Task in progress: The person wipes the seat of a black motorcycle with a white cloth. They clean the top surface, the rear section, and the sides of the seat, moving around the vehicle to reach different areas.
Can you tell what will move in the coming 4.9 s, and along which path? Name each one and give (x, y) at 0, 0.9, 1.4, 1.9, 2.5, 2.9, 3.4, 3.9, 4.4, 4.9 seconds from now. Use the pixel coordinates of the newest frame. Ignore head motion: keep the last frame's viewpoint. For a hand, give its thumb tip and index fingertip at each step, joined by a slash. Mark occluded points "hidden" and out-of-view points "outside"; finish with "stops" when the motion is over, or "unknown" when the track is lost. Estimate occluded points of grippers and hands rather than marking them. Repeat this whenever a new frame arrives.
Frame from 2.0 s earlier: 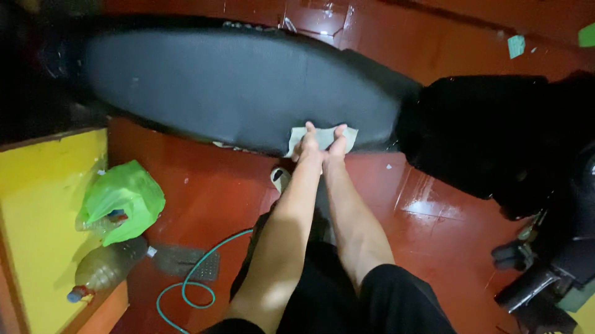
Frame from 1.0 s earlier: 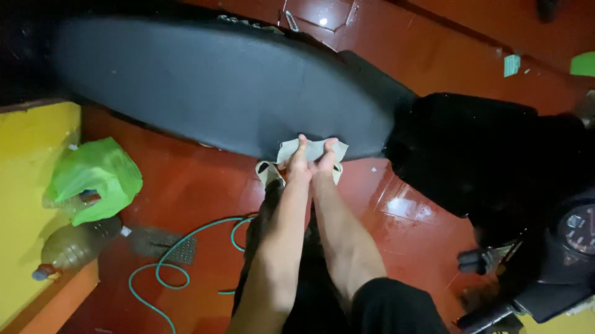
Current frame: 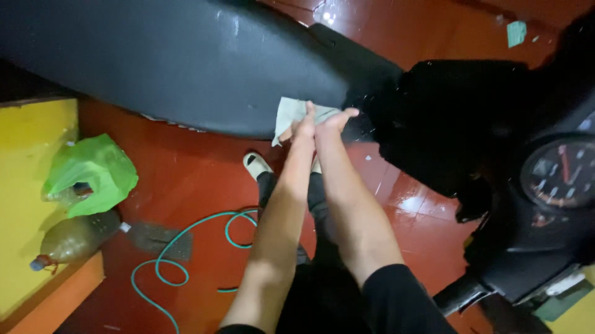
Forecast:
white cloth: (297, 115) (290, 114) (293, 116) (305, 111) (171, 138) (107, 79) (49, 49) outside outside outside
left hand: (314, 98)/(301, 121) (314, 63)/(303, 94) (321, 91)/(327, 110) (313, 103)/(316, 119) (156, 121)/(179, 120) (90, 72)/(49, 75) (38, 39)/(3, 25) (43, 20)/outside outside outside
right hand: (356, 98)/(337, 117) (344, 104)/(325, 97) (360, 92)/(350, 99) (349, 100)/(367, 96) (197, 143)/(202, 146) (185, 14)/outside (187, 19)/outside stops

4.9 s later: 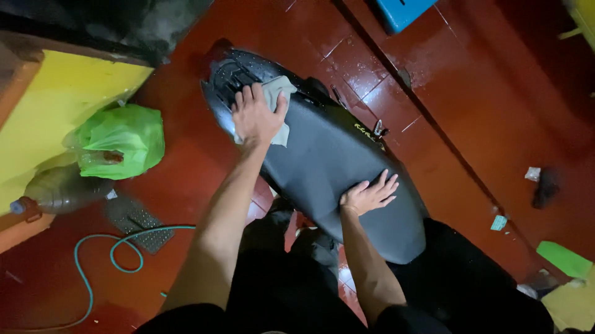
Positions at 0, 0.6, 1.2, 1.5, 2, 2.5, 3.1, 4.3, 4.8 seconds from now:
white cloth: (274, 104) (277, 104) (289, 131) (291, 134) (290, 130) (290, 131) (311, 142) (332, 165) (335, 168)
left hand: (284, 95)/(260, 91) (288, 99)/(262, 73) (317, 142)/(312, 115) (311, 140)/(307, 116) (312, 139)/(304, 110) (317, 148)/(311, 119) (343, 154)/(352, 125) (364, 176)/(373, 148) (357, 174)/(372, 152)

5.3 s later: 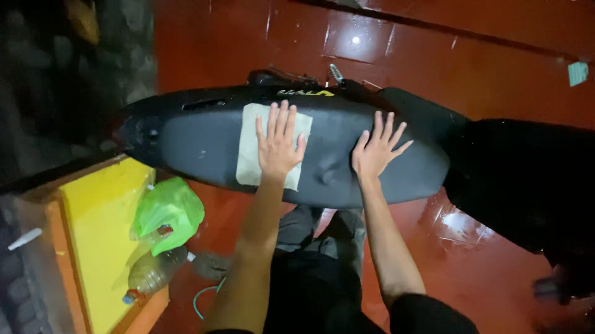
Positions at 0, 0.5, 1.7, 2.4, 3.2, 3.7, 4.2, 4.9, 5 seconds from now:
white cloth: (271, 147) (271, 144) (278, 126) (280, 124) (281, 137) (268, 175) (271, 170) (276, 176) (267, 168)
left hand: (302, 136)/(294, 107) (305, 132)/(295, 101) (318, 105)/(299, 96) (317, 97)/(302, 94) (299, 116)/(274, 98) (258, 168)/(242, 186) stops
right hand: (365, 133)/(383, 113) (366, 130)/(377, 109) (365, 131)/(377, 110) (366, 133)/(376, 110) (370, 129)/(378, 111) (370, 125)/(377, 109) (371, 127)/(381, 109) (326, 173)/(334, 151) (325, 173)/(333, 151)

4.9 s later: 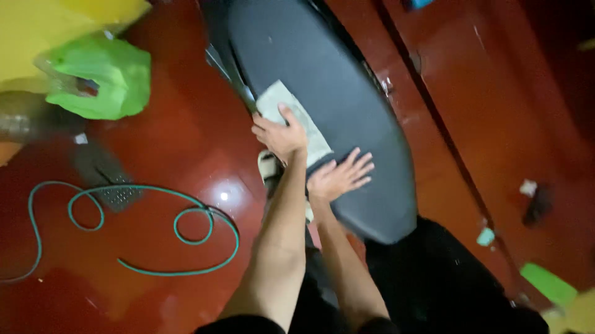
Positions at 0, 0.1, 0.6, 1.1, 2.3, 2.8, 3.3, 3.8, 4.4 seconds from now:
white cloth: (292, 121) (291, 107) (292, 118) (287, 118) (251, 88) (277, 136) (265, 212) (235, 273) (250, 289)
left hand: (283, 100)/(258, 108) (282, 98)/(256, 107) (284, 102)/(257, 110) (285, 100)/(257, 109) (259, 107)/(255, 96) (287, 150)/(283, 131) (263, 221)/(269, 220) (231, 287)/(237, 271) (253, 302)/(243, 269)
right hand: (335, 154)/(359, 142) (333, 154)/(359, 141) (328, 158)/(355, 145) (329, 157)/(354, 146) (329, 153)/(353, 142) (329, 152)/(353, 141) (330, 147)/(355, 139) (271, 245)/(274, 235) (249, 287)/(255, 303)

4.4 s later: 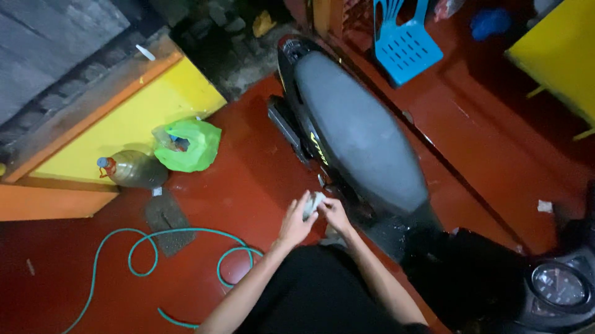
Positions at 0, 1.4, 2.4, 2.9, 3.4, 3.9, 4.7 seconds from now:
white cloth: (312, 204) (247, 60) (265, 27) (253, 96) (268, 172) (353, 221) (342, 205)
left hand: (315, 213)/(307, 192) (244, 71)/(248, 55) (270, 17)/(268, 27) (287, 92)/(288, 98) (376, 163)/(395, 162) (380, 178)/(400, 175) (380, 179)/(398, 178)
right hand: (312, 203)/(317, 212) (244, 66)/(251, 60) (280, 58)/(302, 44) (259, 98)/(263, 106) (267, 179)/(270, 179) (358, 220)/(357, 220) (334, 201)/(339, 204)

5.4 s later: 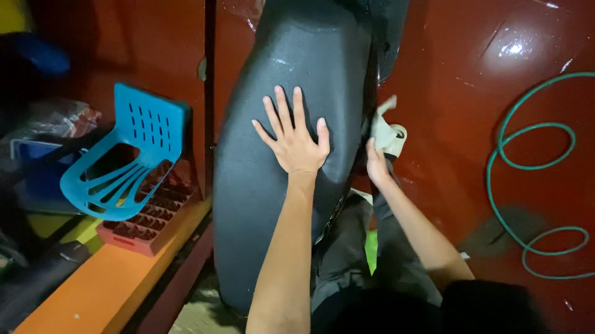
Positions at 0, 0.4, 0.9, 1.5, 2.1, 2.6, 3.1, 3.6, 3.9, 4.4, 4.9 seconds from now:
white cloth: (384, 127) (388, 43) (366, 162) (380, 122) (489, 312) (398, 124) (364, 159) (377, 62) (358, 167) (372, 127) (310, 263)
left hand: (320, 117)/(297, 88) (319, 119)/(293, 88) (320, 120)/(295, 89) (319, 120)/(295, 91) (320, 117)/(294, 86) (319, 115)/(297, 83) (319, 115)/(296, 83) (322, 115)/(299, 83) (321, 116)/(297, 83) (321, 116)/(297, 87) (309, 193)/(299, 177)
right hand: (368, 124)/(372, 127) (397, 51)/(383, 40) (379, 157)/(366, 153) (378, 119)/(376, 117) (428, 287)/(473, 273) (396, 128)/(396, 124) (350, 176)/(352, 167) (362, 76)/(364, 81) (348, 184)/(348, 172) (360, 149)/(365, 133) (313, 283)/(307, 269)

